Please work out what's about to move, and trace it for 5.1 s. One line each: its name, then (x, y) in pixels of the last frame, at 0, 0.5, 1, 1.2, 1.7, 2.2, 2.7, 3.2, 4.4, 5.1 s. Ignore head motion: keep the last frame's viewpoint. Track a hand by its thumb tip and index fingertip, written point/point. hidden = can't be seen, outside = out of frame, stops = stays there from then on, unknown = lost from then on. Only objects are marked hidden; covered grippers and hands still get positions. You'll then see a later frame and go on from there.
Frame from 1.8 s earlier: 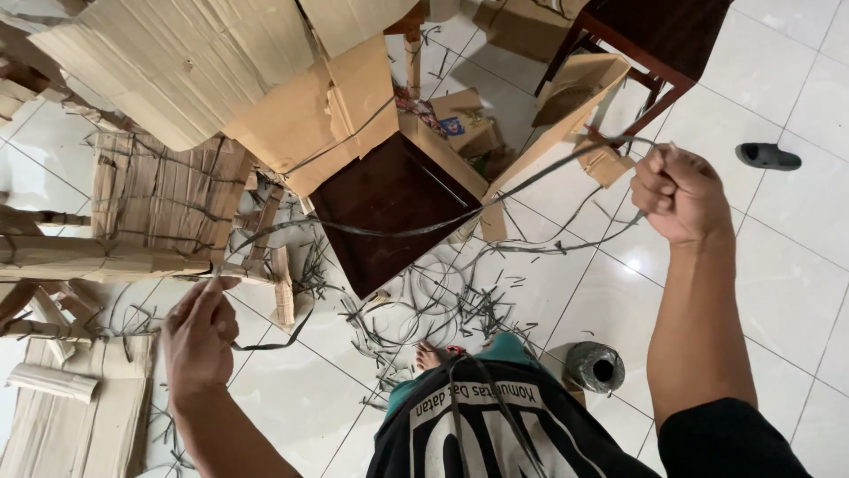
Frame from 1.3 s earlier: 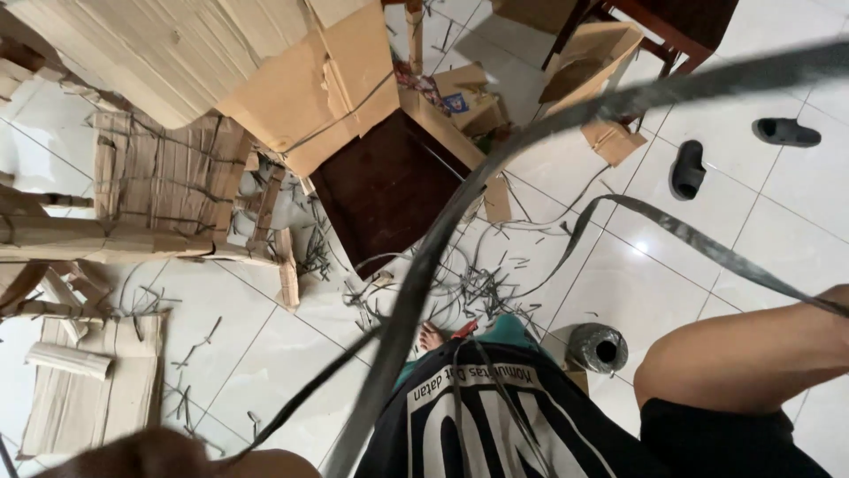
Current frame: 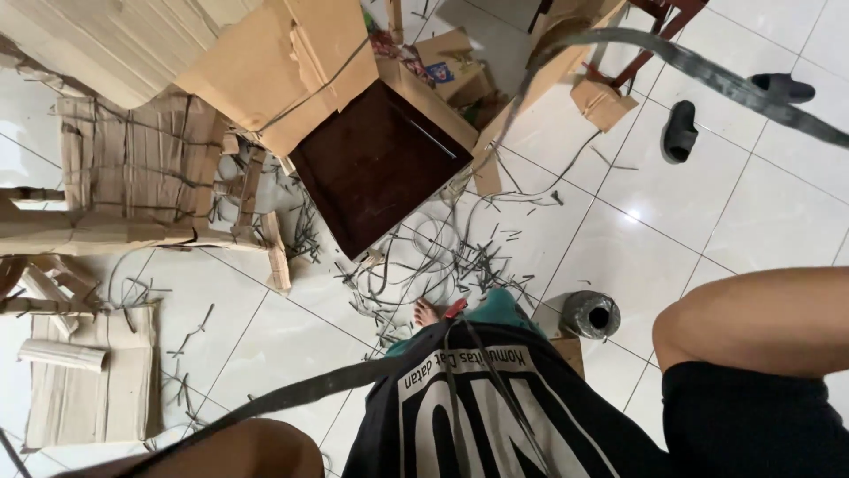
black plastic tying strap: (579, 268) (699, 352) (653, 302) (551, 270) (417, 303) (405, 286) (382, 280) (312, 247) outside outside

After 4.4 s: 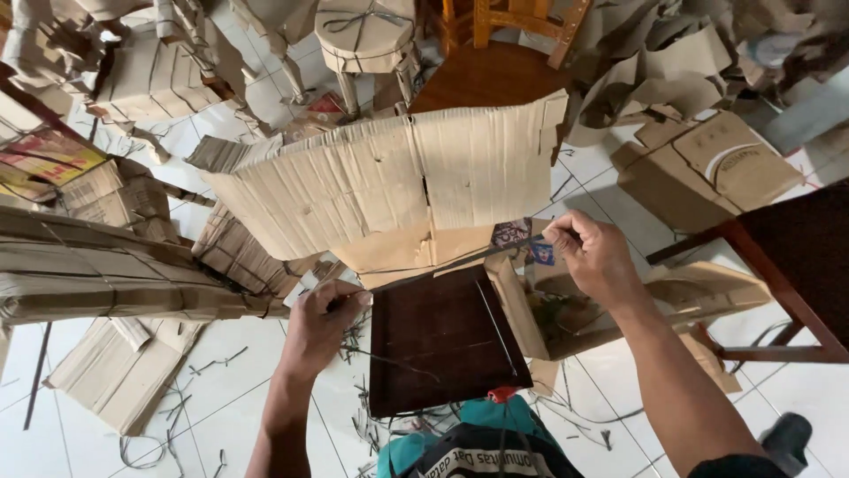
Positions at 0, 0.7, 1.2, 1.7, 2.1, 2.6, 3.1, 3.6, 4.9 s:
black plastic tying strap: (444, 267) (389, 158) (387, 116) (364, 105) (377, 106) (387, 96) (398, 114) (379, 272) (388, 285)
pale creased cardboard sheet: (398, 179) (398, 179) (398, 179) (404, 191) (405, 193) (413, 196) (407, 203) (412, 205) (408, 192)
left hand: (365, 294)/(365, 298) (216, 182)/(220, 181) (208, 145)/(210, 143) (205, 141)/(200, 144) (177, 125)/(206, 140) (194, 130)/(228, 144) (235, 147)/(246, 160) (242, 172)/(253, 181) (309, 222)/(326, 226)
right hand: (549, 231)/(550, 240) (565, 134)/(569, 139) (538, 84)/(541, 82) (539, 68)/(537, 70) (531, 78)/(531, 79) (543, 65)/(547, 71) (537, 96)/(535, 106) (575, 121)/(569, 126) (533, 164)/(524, 161)

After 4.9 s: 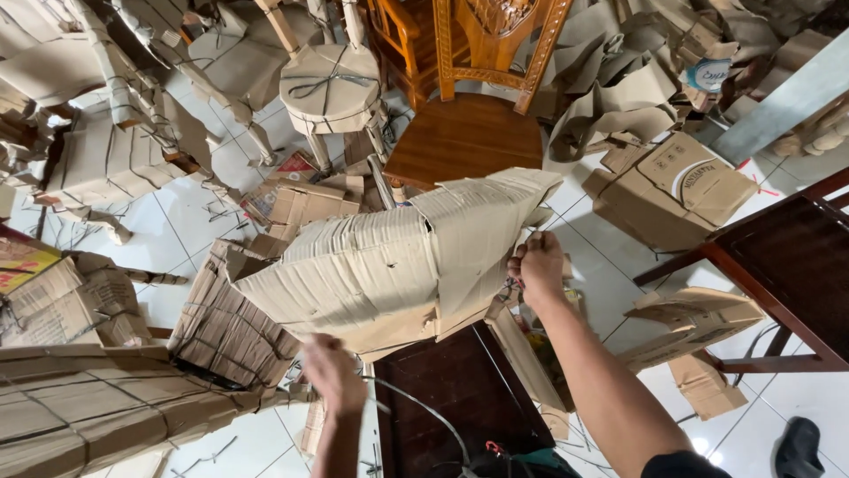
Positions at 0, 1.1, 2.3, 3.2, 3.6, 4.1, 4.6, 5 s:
black plastic tying strap: (405, 396) (332, 324) (406, 363) (452, 300) (466, 289) (477, 286) (461, 286) (461, 289)
pale creased cardboard sheet: (398, 263) (399, 261) (400, 255) (381, 262) (383, 259) (390, 262) (374, 261) (386, 258)
left hand: (309, 337)/(327, 336) (373, 329)/(390, 337) (281, 333)/(290, 338) (341, 348)/(351, 347) (268, 364)/(277, 363) (256, 322)/(252, 315) (218, 337)/(222, 339) (259, 327)/(272, 330)
right hand: (535, 242)/(526, 242) (528, 247)/(518, 243) (521, 245)/(516, 248) (420, 319)/(418, 330) (418, 308)/(417, 320) (417, 305)/(419, 320) (411, 301)/(413, 312) (422, 304)/(418, 317)

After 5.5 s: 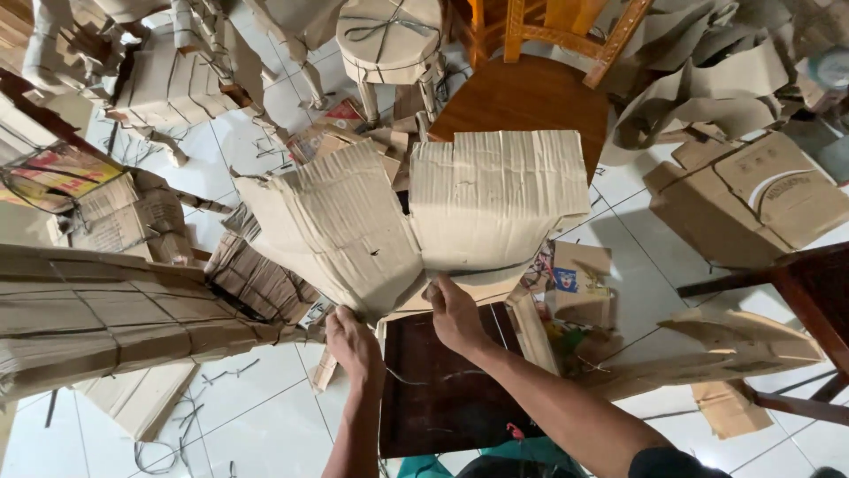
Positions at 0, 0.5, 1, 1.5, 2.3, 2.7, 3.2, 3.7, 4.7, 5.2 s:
black plastic tying strap: (471, 272) (466, 287) (438, 306) (449, 297) (450, 288) (441, 300) (444, 299) (441, 295) (444, 307) (438, 301)
pale creased cardboard sheet: (411, 228) (398, 231) stops
left hand: (335, 308)/(353, 317) (346, 285)/(358, 288) (373, 298)/(381, 311) (400, 303)/(405, 326) (450, 354)/(452, 362) (388, 331)/(411, 328) (417, 310)/(408, 331) (413, 306)/(427, 321) (424, 308)/(417, 329) (423, 303)/(423, 320)
right hand: (433, 288)/(426, 295) (428, 310)/(426, 317) (415, 341)/(410, 344) (406, 336)/(403, 334) (404, 324)/(400, 343) (409, 332)/(406, 343) (407, 334)/(408, 345) (417, 344)/(414, 346) (511, 269)/(502, 272) (407, 324)/(425, 337)

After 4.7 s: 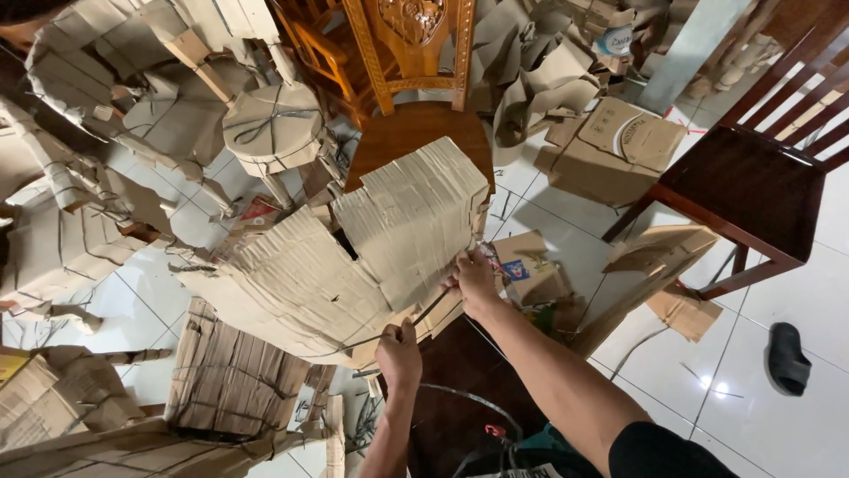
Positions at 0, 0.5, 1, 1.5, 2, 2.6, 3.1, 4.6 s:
black plastic tying strap: (422, 315) (414, 313) (438, 296) (451, 270) (451, 276) (414, 339) (419, 334) (422, 331)
pale creased cardboard sheet: (356, 263) (356, 263) (361, 259) (365, 254) (379, 252) (361, 274) (354, 285) (346, 284)
left hand: (405, 324)/(407, 346) (403, 323)/(409, 340) (401, 325)/(411, 340) (397, 327)/(408, 341) (397, 337)/(406, 351) (406, 338)/(413, 353) (409, 340)/(412, 359) (406, 344)/(411, 365)
right hand: (462, 256)/(456, 262) (396, 340)/(417, 345) (324, 351)/(301, 353) (296, 357)/(290, 343) (288, 352)/(298, 343) (448, 225)/(464, 184) (422, 252)/(409, 189) (468, 267)/(477, 256)

